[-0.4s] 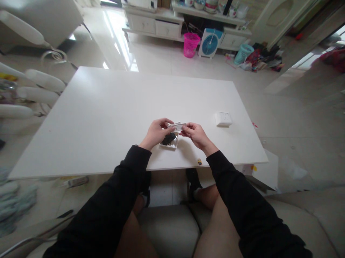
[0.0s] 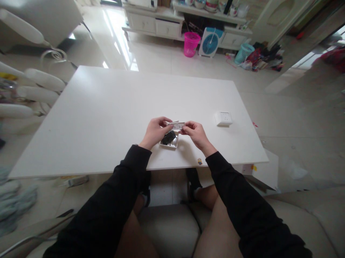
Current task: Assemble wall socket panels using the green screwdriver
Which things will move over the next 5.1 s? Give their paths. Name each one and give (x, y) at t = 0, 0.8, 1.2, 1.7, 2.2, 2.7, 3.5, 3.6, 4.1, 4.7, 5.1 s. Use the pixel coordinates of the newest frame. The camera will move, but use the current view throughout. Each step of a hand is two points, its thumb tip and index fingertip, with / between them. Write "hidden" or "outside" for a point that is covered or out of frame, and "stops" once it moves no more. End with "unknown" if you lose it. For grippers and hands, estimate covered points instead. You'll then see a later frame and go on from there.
black socket mechanism plate: (169, 138) (169, 138) (169, 138) (169, 138) (169, 138) (169, 136) (169, 133) (168, 130) (174, 125) (191, 137) (183, 141)
white rocker cover: (178, 128) (180, 127) (180, 126) (198, 132) (195, 133) stops
white rocker cover: (175, 125) (177, 124) (176, 124) (172, 123) (172, 123) (182, 132) (199, 132) stops
left hand: (174, 126)/(173, 124) (175, 126)/(176, 124) (175, 125)/(176, 123) (171, 123)/(171, 118) (172, 124)/(171, 122) (182, 132)/(179, 131) (164, 131)/(167, 131) (163, 128)/(166, 128) (168, 125)/(169, 123) (168, 145)/(171, 133) (168, 141)/(171, 130)
right hand: (179, 126)/(182, 127) (181, 124)/(184, 126) (182, 124)/(185, 125) (197, 127)/(199, 126) (201, 138)/(197, 137) (186, 130)/(185, 128) (202, 135)/(199, 131) (201, 135)/(199, 130) (185, 128)/(187, 122) (192, 133)/(194, 130) (185, 140)/(186, 135)

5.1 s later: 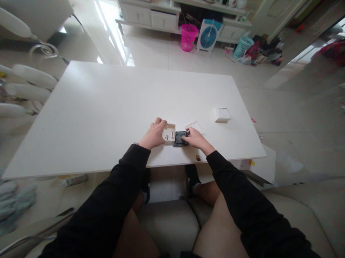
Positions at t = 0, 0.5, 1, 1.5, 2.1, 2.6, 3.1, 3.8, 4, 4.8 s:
black socket mechanism plate: (181, 138) (177, 140) (177, 140) (177, 140) (177, 140) (177, 141) (196, 119) (193, 122) (193, 121) (184, 127)
white socket back box: (168, 134) (180, 126) (176, 121) (171, 115) (165, 120) (166, 124) (170, 130) (172, 140) stops
left hand: (166, 139)/(168, 127) (170, 131)/(185, 118) (173, 134)/(194, 129) (167, 125)/(170, 106) (169, 129)/(159, 113) (165, 134)/(158, 119) (170, 139)/(166, 124) (177, 142)/(167, 131) (166, 138)/(167, 133) (174, 121)/(175, 123)
right hand: (183, 137)/(184, 132) (184, 126)/(179, 129) (181, 127)/(181, 127) (192, 123)/(191, 123) (196, 121)/(197, 123) (178, 147)/(173, 135) (195, 119)/(197, 115) (197, 118)/(195, 116) (194, 120)/(196, 117) (180, 122)/(184, 123)

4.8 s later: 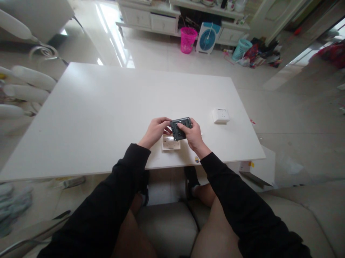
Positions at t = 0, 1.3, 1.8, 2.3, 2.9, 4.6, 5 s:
black socket mechanism plate: (182, 128) (176, 125) (176, 126) (177, 122) (175, 125) (191, 117) (174, 136)
left hand: (172, 122)/(173, 124) (172, 121)/(170, 122) (173, 122)/(169, 123) (174, 122)/(170, 120) (171, 123)/(167, 122) (164, 141)/(163, 139) (159, 138)/(161, 135)
right hand: (178, 123)/(183, 124) (177, 125)/(180, 122) (175, 129)/(180, 122) (177, 129)/(184, 116) (172, 134)/(178, 118) (193, 114)/(194, 117) (173, 144)/(173, 130)

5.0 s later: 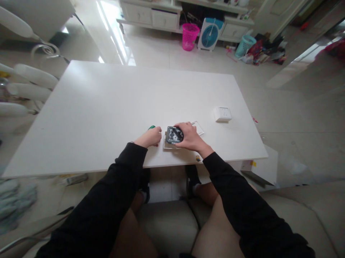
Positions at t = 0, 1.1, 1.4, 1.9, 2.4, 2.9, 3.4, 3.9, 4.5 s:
green screwdriver: (151, 129) (151, 129) (151, 129) (151, 129) (150, 128) (152, 133) (158, 116) (170, 120) (171, 117)
left hand: (160, 136)/(162, 133) (168, 149)/(170, 136) (170, 148)/(171, 138) (170, 147)/(172, 139) (153, 131)/(152, 128) (148, 138)/(150, 135) (159, 123)/(157, 117) (178, 125)/(173, 125) (179, 124)/(173, 122)
right hand: (174, 143)/(174, 128) (172, 148)/(172, 135) (173, 148)/(171, 135) (193, 129)/(191, 129) (192, 131)/(189, 132) (193, 131)/(190, 132) (190, 131)/(188, 133) (172, 128)/(175, 127) (175, 120)/(180, 119)

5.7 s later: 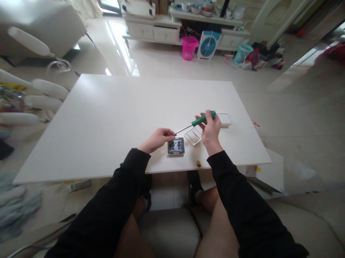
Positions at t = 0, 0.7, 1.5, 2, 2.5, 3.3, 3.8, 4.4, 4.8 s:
green screwdriver: (199, 120) (199, 120) (202, 119) (200, 120) (200, 119) (204, 117) (196, 117) (181, 113) (175, 108)
small metal screw: (174, 134) (174, 135) (173, 132) (173, 134) (174, 134) (181, 138) (181, 139) (182, 140) (178, 137)
left hand: (177, 139)/(176, 137) (176, 139)/(176, 135) (176, 136)/(174, 131) (175, 137)/(174, 132) (176, 136)/(175, 132) (176, 127)/(177, 129) (193, 132)/(191, 126) (185, 125)/(181, 118) (181, 120)/(176, 115)
right hand: (208, 108)/(207, 112) (206, 108)/(205, 112) (211, 107)/(210, 111) (208, 108)/(208, 112) (208, 108)/(208, 110) (205, 106)/(211, 102) (189, 114)/(198, 106) (189, 128)/(188, 126) (174, 139)/(174, 137)

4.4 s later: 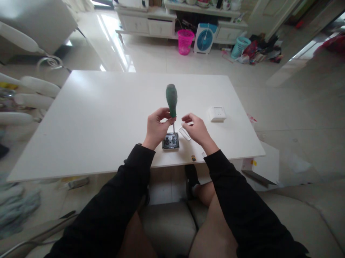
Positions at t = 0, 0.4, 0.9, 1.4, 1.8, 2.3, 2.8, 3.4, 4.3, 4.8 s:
black socket mechanism plate: (171, 141) (171, 141) (171, 141) (171, 141) (171, 141) (171, 141) (171, 141) (165, 141) stops
white socket back box: (171, 148) (171, 148) (171, 148) (171, 148) (171, 148) (171, 148) (171, 148) (165, 148) stops
green screwdriver: (172, 106) (165, 102) (162, 100) (163, 102) (164, 103) (166, 104) (168, 105) (165, 104) (169, 115) (166, 116)
small metal screw: (174, 134) (170, 131) (168, 131) (168, 131) (167, 132) (168, 133) (169, 134) (169, 140) hidden hidden
left hand: (176, 119)/(173, 112) (172, 114)/(167, 109) (169, 113)/(164, 109) (170, 115)/(166, 110) (169, 116)/(166, 110) (170, 119)/(167, 111) (171, 120)/(168, 112) (170, 119)/(167, 112) (170, 128)/(169, 122) (169, 128)/(168, 123)
right hand: (182, 123)/(181, 120) (167, 134)/(168, 132) (167, 131)/(166, 134) (167, 131)/(168, 134) (168, 136)/(169, 131) (175, 151)/(171, 135) (176, 150)/(173, 138) (169, 150)/(168, 137) (168, 151)/(166, 137) (168, 149)/(165, 137)

